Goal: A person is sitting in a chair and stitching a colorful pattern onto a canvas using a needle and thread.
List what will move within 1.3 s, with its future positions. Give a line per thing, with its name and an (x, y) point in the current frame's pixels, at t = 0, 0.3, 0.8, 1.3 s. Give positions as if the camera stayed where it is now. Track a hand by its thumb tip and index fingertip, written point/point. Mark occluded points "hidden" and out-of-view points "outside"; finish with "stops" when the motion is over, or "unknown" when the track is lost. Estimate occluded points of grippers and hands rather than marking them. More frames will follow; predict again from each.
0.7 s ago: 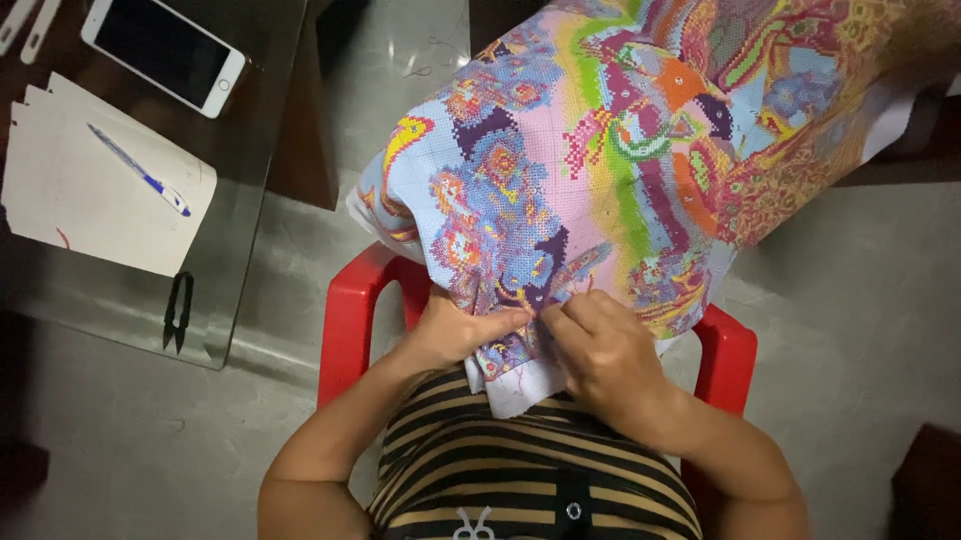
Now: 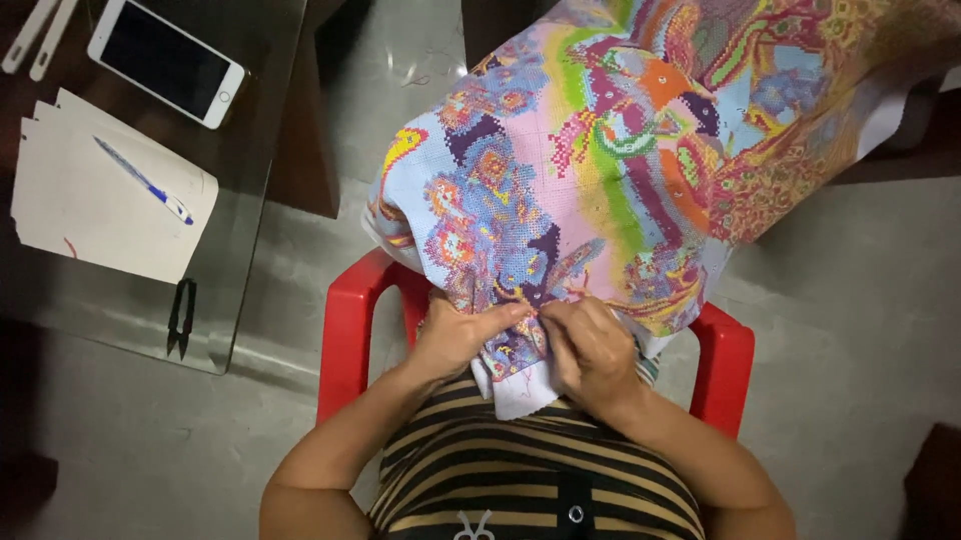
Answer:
needle with pink thread: (539, 312) (540, 314) (563, 322) (567, 323)
left hand: (524, 318)/(527, 305) (534, 305)/(530, 292) (550, 323)/(549, 297) (553, 328)/(557, 301)
right hand: (547, 317)/(540, 315) (548, 315)/(540, 316) (571, 321)/(565, 323) (574, 323)/(572, 325)

